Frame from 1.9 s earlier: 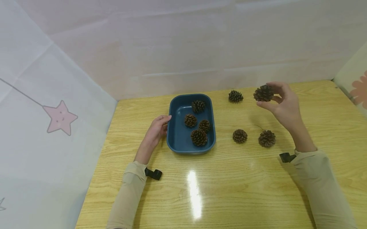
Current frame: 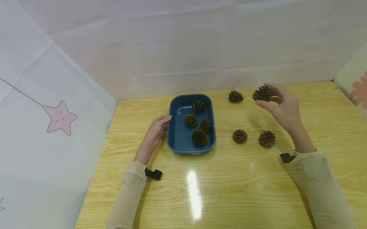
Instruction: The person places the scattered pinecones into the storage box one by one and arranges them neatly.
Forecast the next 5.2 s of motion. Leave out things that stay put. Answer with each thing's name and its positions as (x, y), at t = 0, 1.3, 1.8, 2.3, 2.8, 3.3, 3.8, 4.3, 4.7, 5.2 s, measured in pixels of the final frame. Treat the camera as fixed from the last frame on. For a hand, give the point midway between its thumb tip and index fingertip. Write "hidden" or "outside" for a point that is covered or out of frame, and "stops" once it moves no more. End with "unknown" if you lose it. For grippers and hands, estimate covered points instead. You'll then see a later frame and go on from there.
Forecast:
brown pinecone: (263, 94) (261, 94) (260, 94) (257, 93) (252, 89) (245, 87) (238, 90) (232, 92) (226, 93) (219, 95)
right hand: (255, 94) (255, 93) (254, 93) (252, 92) (249, 85) (239, 85) (231, 89) (225, 92) (219, 93) (211, 95)

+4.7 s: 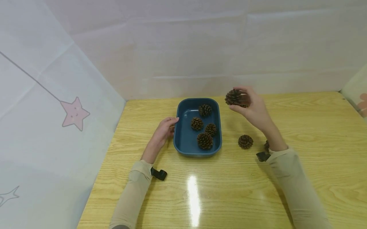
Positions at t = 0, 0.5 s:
brown pinecone: (234, 97) (227, 99)
right hand: (227, 97) (219, 99)

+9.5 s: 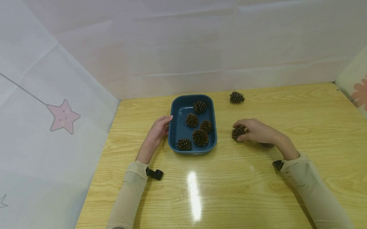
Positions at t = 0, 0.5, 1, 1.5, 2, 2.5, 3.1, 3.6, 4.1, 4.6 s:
brown pinecone: (239, 134) (239, 133) (239, 133) (239, 132) (239, 129) (235, 125) (232, 121) (229, 120) (223, 118) (215, 116)
right hand: (230, 132) (230, 132) (230, 132) (231, 130) (231, 128) (228, 122) (224, 119) (221, 117) (215, 115) (208, 114)

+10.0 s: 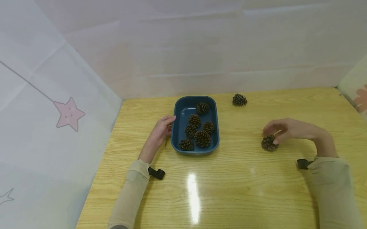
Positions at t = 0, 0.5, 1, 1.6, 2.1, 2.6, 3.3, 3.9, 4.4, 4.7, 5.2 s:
brown pinecone with a thin needle: (270, 142) (268, 143) (268, 143) (268, 142) (267, 135) (264, 127) (262, 122) (259, 116) (257, 111) (255, 107) (250, 105)
right hand: (263, 136) (263, 137) (263, 138) (263, 138) (261, 130) (260, 123) (259, 119) (257, 112) (254, 107) (252, 104) (247, 101)

